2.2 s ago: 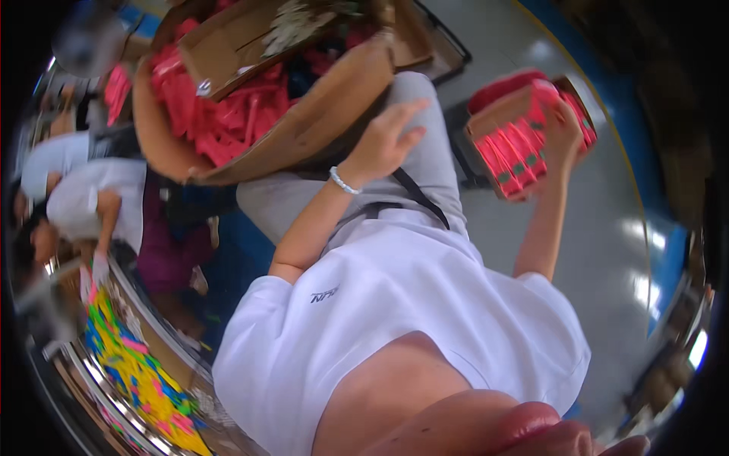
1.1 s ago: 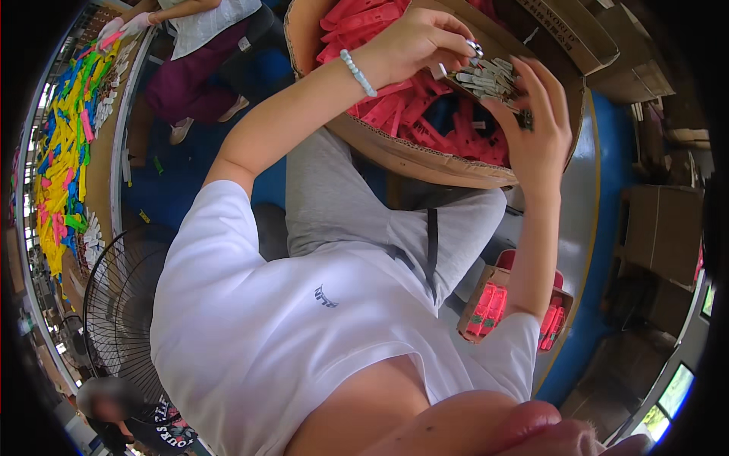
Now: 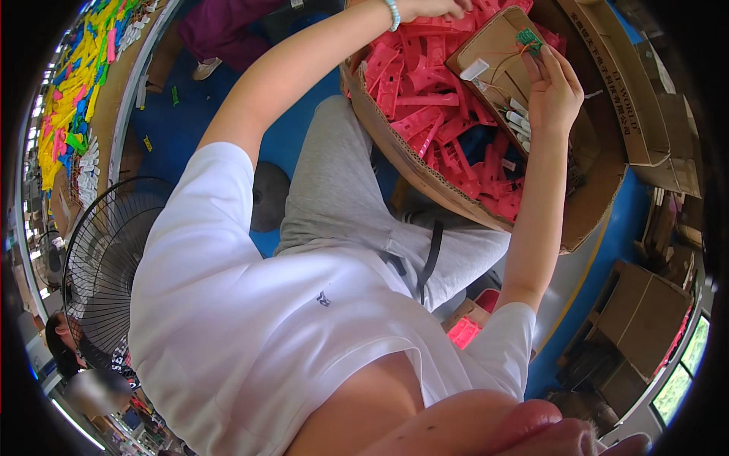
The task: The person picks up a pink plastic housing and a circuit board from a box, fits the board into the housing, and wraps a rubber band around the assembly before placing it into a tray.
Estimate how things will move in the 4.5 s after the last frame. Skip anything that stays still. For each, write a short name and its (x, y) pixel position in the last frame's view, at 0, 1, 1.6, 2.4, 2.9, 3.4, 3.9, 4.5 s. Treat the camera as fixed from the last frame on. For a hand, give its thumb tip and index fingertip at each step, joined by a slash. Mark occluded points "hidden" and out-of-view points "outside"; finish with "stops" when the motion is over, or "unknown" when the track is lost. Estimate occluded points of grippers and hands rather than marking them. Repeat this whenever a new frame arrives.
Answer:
pink plastic housing: hidden (523, 25) (532, 26) (535, 35) (530, 39) outside (527, 68) (535, 72)
green circuit board with wires: (529, 41) (508, 47) (524, 45) (522, 48) (525, 45) (495, 10) (509, 80) (517, 79)
left hand: (462, 17)/(468, 14) outside (523, 19)/(537, 16) (523, 34)/(537, 20) (521, 26)/(537, 16) outside (533, 62)/(544, 64) (539, 49)/(553, 74)
right hand: (547, 52)/(544, 43) (529, 50)/(523, 42) (542, 48)/(535, 43) (539, 52)/(544, 44) (543, 52)/(538, 44) (513, 71)/(513, 61) (587, 74)/(590, 65) (583, 75)/(591, 54)

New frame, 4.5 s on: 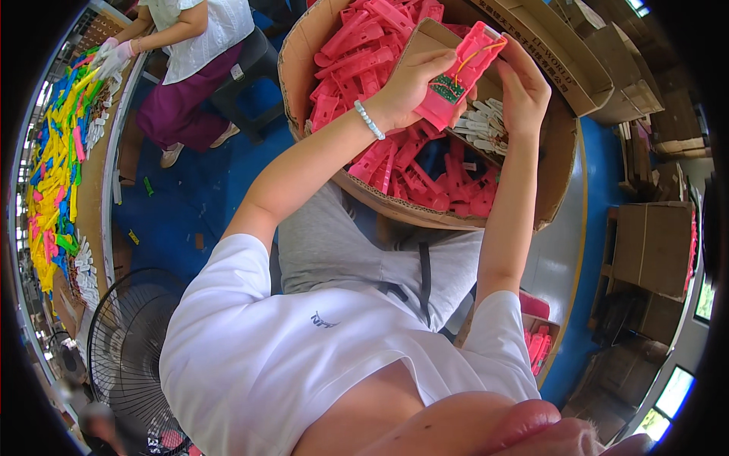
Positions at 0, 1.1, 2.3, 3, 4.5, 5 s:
pink plastic housing: (460, 75) (520, 248) (494, 332) (485, 314) (480, 305) (477, 298)
green circuit board with wires: (447, 88) (511, 257) (481, 333) (469, 321) (465, 312) (462, 306)
pink housing with fitted board: hidden (507, 366) (507, 366) (502, 355) (506, 362) (522, 360)
left hand: (454, 54)/(476, 70) (530, 227)/(543, 197) (489, 335)/(488, 329) (486, 312)/(480, 317) (482, 302)/(478, 309) (479, 295)/(476, 301)
right hand: (504, 58)/(505, 35) (517, 271)/(536, 252) (502, 330)/(509, 321) (503, 370)/(509, 368) (497, 377)/(497, 390) (511, 374)/(505, 389)

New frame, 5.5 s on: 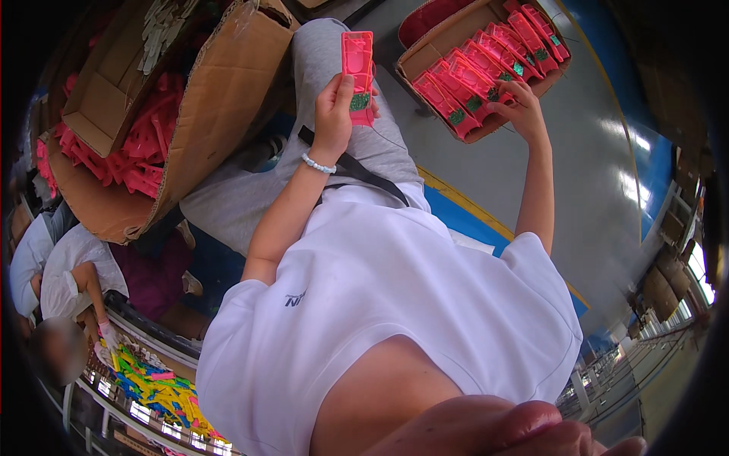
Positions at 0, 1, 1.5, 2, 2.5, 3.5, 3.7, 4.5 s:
pink housing with fitted board: (529, 40) (529, 40) (529, 40) (529, 40) (529, 40) (521, 36) (525, 38) (484, 71)
right hand: (495, 96)/(506, 93) (514, 90)/(518, 83) (500, 87)/(506, 70) (490, 90)/(493, 78) (498, 84)/(507, 76) (528, 42)/(545, 29) (529, 52)/(542, 41) (498, 79)/(499, 60)

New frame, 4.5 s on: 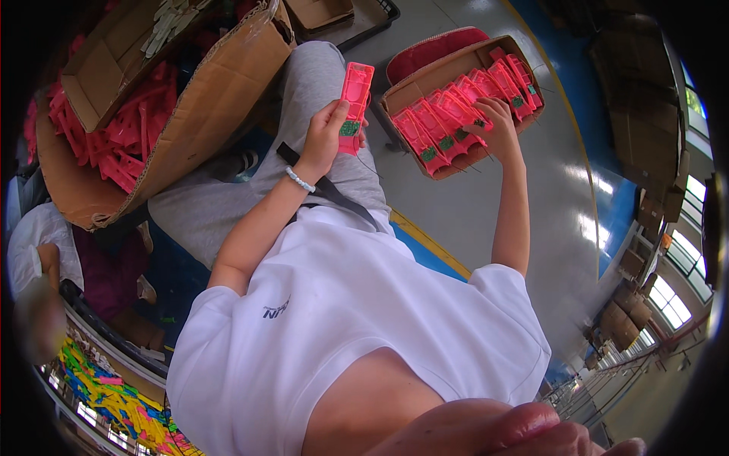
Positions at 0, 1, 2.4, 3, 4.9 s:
pink plastic housing: (354, 106) (361, 106) hidden (369, 95) hidden
green circuit board with wires: (350, 128) (356, 126) hidden (365, 117) hidden
right hand: (473, 121)/(477, 104) (517, 104)/(522, 99) (531, 97)/(537, 101) (537, 106)/(546, 100) outside

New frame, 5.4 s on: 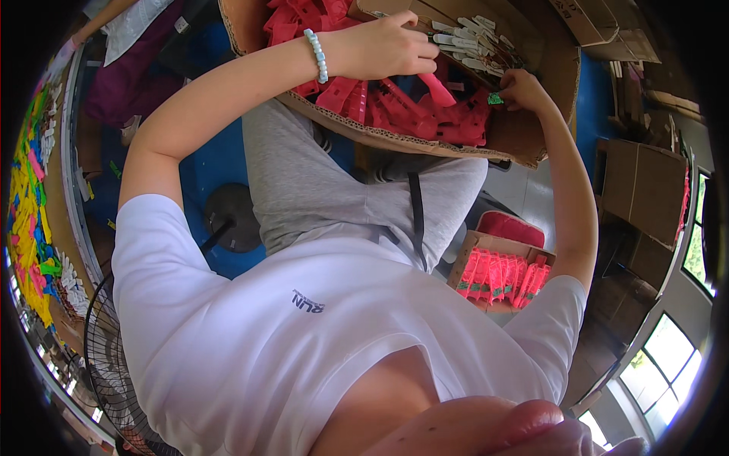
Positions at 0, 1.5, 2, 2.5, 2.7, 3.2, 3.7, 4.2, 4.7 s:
pink plastic housing: (433, 84) outside outside outside outside outside outside outside outside
green circuit board with wires: (496, 98) outside outside outside outside outside outside outside outside
left hand: (392, 60)/(417, 65) outside outside outside outside outside outside outside outside
right hand: (501, 95)/(505, 87) outside outside outside outside outside outside outside outside

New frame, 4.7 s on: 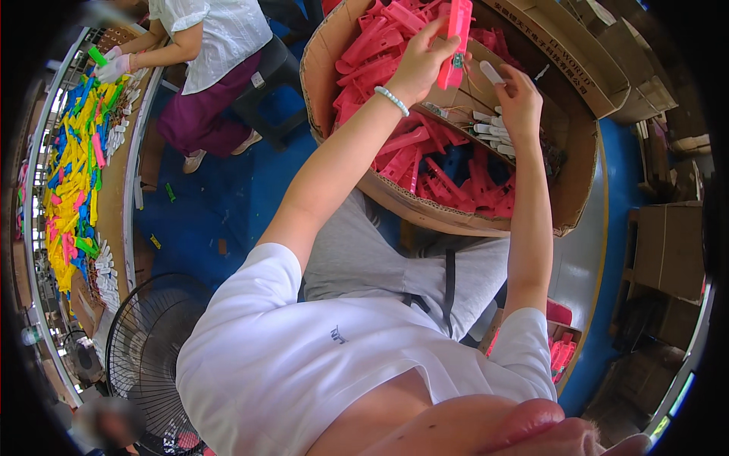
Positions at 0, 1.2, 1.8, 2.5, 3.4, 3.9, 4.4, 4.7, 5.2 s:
pink plastic housing: (456, 43) (498, 90) (491, 76) (514, 122) (519, 310) (517, 364) hidden hidden hidden
green circuit board with wires: (458, 60) (484, 107) (478, 95) (500, 142) (502, 317) hidden hidden hidden hidden
left hand: (459, 44)/(464, 25) (496, 76)/(510, 91) (488, 66)/(483, 47) (505, 100)/(524, 104) (510, 312)/(513, 294) (507, 354)/(520, 352) (502, 341)/(509, 349) (492, 338)/(497, 346) (491, 337)/(497, 342)
right hand: (499, 80)/(505, 67) (511, 65)/(513, 54) (497, 60)/(494, 53) (507, 155)/(515, 143) (519, 309)/(533, 297) (521, 367)/(535, 365) (546, 359)/(563, 355) (505, 348)/(517, 345) (501, 349)/(512, 343)

